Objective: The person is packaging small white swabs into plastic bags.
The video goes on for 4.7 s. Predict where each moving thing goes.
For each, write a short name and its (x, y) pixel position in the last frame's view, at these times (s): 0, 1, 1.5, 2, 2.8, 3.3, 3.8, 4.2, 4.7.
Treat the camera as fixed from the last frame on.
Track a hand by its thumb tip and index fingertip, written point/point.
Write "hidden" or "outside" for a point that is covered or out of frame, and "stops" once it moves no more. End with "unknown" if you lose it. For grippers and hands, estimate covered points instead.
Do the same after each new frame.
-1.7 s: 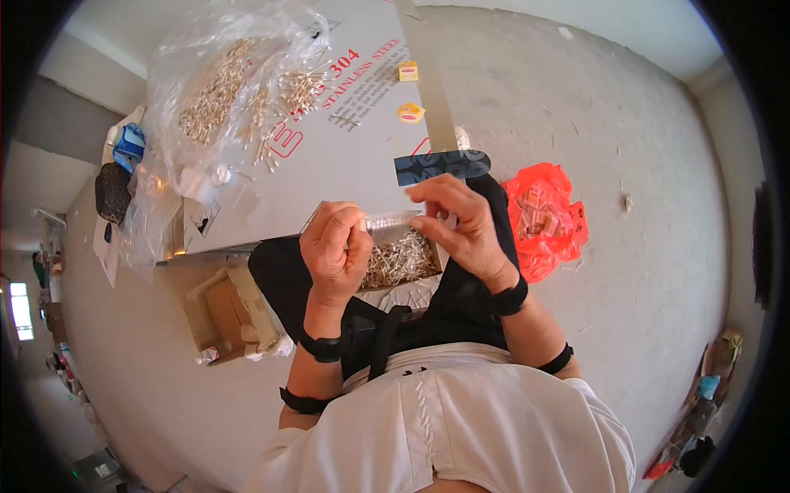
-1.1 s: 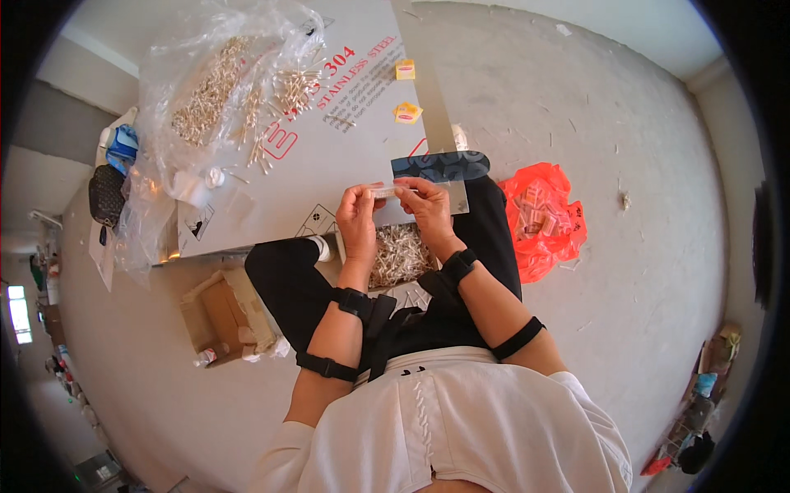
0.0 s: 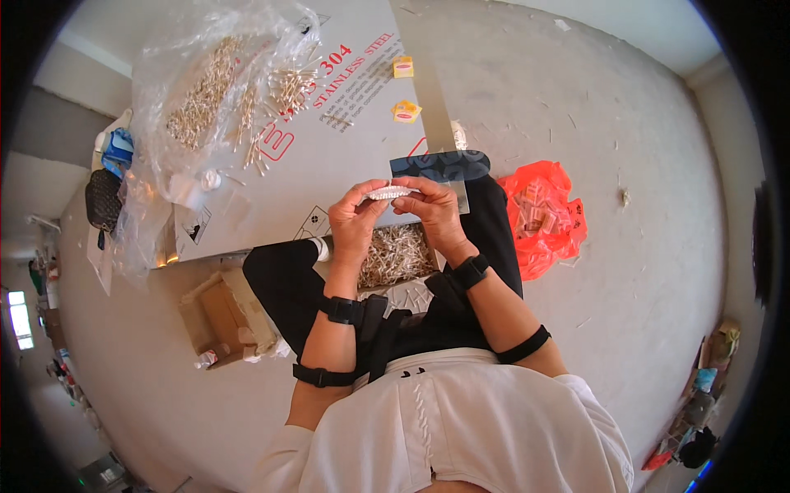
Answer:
small clear bag of cotton swabs with yellow label: (389, 194) (392, 219) (399, 221) (395, 223) (398, 217) (396, 249) (394, 258) (396, 255) (374, 255)
left hand: (385, 199)/(381, 182) (370, 215)/(367, 214) (386, 225)/(381, 222) (384, 237)/(376, 221) (397, 231)/(368, 197) (424, 263)/(413, 239) (428, 271)/(418, 251) (433, 271)/(426, 240) (356, 255)/(345, 207)
right hand: (397, 200)/(396, 180) (416, 210)/(408, 206) (412, 228)/(418, 213) (408, 239)/(415, 213) (404, 232)/(394, 219) (401, 245)/(394, 223) (403, 246)/(394, 227) (410, 247)/(401, 228) (391, 268)/(385, 251)

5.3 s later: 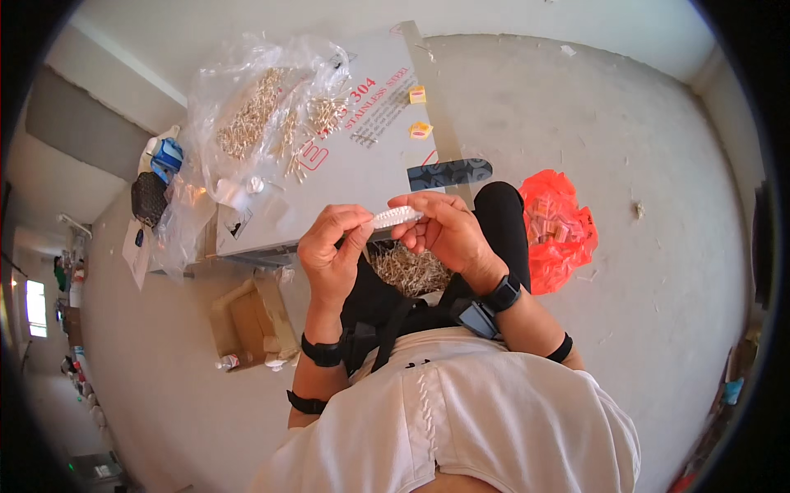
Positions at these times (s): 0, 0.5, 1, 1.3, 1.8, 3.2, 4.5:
small clear bag of cotton swabs with yellow label: (393, 219) (399, 214) (402, 213) (401, 213) (402, 216) (415, 222) (416, 201)
left hand: (368, 222)/(366, 216) (380, 216)/(381, 211) (385, 214)/(385, 208) (387, 210)/(388, 204) (382, 208)/(389, 201) (411, 220)/(412, 197) (411, 198)/(415, 203)
right hand: (422, 196)/(395, 201) (416, 213)/(402, 203) (420, 206)/(403, 203) (419, 205)/(400, 204) (421, 204)/(401, 206) (413, 215)/(400, 217) (413, 200)/(420, 207)

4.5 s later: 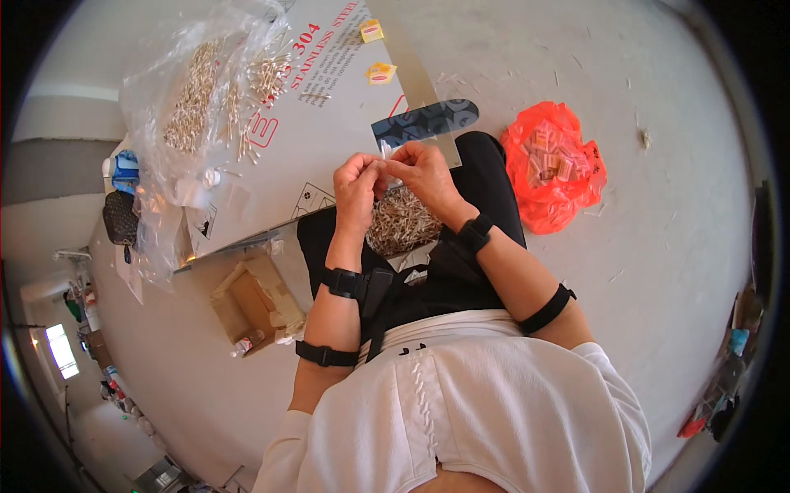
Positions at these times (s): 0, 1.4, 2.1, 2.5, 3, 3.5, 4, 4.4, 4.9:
left hand: (379, 160)/(385, 166) (379, 158)/(376, 169) (371, 164)/(368, 162) (375, 167)/(372, 163) (376, 168)/(376, 169) (383, 166)/(382, 165) (385, 166)/(386, 166) stops
right hand: (381, 163)/(393, 168) (395, 161)/(398, 171) (396, 165)/(399, 173) (400, 167)/(400, 175) (399, 170)/(403, 176) (400, 167)/(401, 165) (396, 167)/(402, 169) (402, 168)/(404, 171) (403, 167)/(406, 171)

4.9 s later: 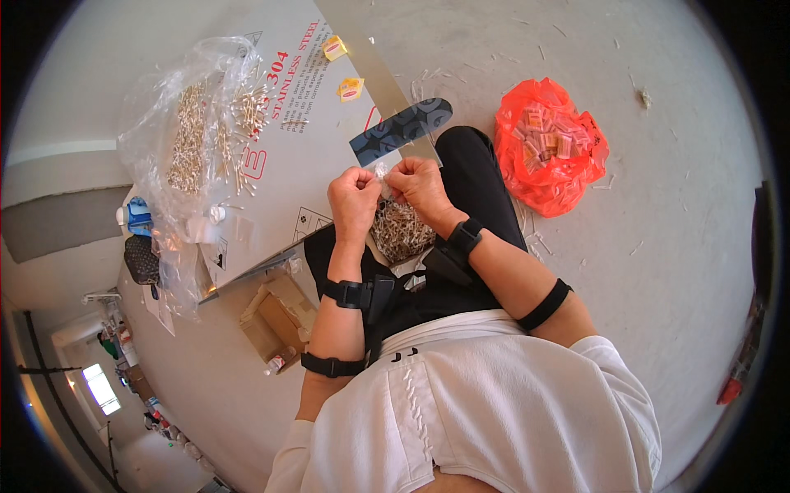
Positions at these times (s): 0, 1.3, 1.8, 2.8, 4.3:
small clear bag of cotton swabs with yellow label: (384, 180) (381, 176) (374, 182) (375, 178) (368, 170)
left hand: (376, 178)/(375, 181) (372, 177)/(373, 179) (364, 178)/(367, 181) (364, 180)/(366, 180) (379, 189)/(365, 155)
right hand: (387, 178)/(390, 181) (381, 176)/(386, 181) (381, 180)/(383, 182) (377, 180)/(382, 183) (379, 168)/(377, 169)

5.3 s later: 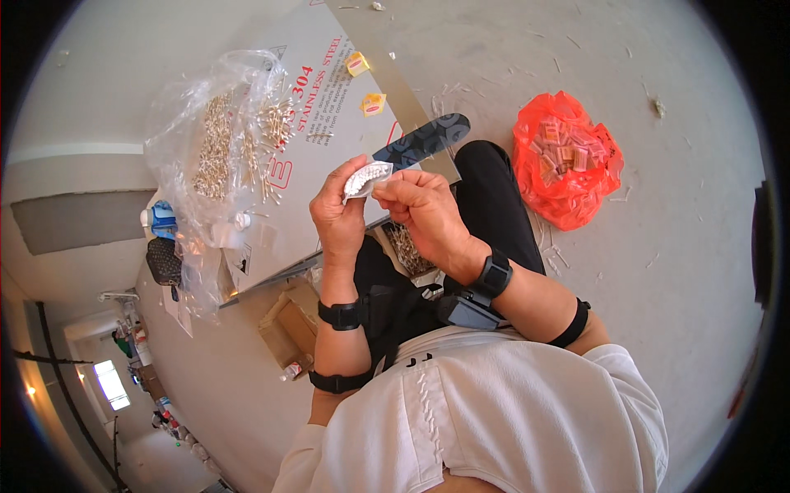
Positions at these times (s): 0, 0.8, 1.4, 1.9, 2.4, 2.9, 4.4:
small clear bag of cotton swabs with yellow label: (367, 180) (378, 201) (380, 218) (376, 219) (377, 218) (377, 215) (375, 236)
left hand: (366, 183)/(361, 159) (382, 207)/(378, 177) (400, 226)/(386, 195) (406, 222)/(387, 193) (402, 224)/(388, 198) (380, 231)/(360, 204) (341, 220)/(343, 220)
right hand: (379, 186)/(382, 194) (377, 211)/(366, 176) (376, 213)/(370, 192) (376, 217)/(368, 195) (376, 216)/(369, 199) unknown

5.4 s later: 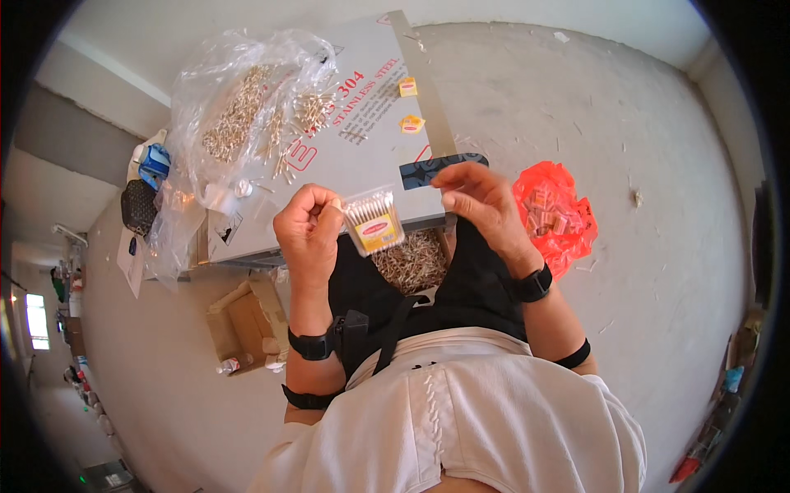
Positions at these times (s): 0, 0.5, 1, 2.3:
small clear bag of cotton swabs with yellow label: (373, 222) (397, 227) (399, 230) (387, 218)
left hand: (337, 201)/(340, 209) (367, 208)/(366, 216) (388, 202)/(383, 203) (356, 215)/(354, 213)
right hand: (443, 200)/(440, 181) (397, 239)/(391, 232) (400, 246)/(394, 233) (450, 198)/(447, 174)

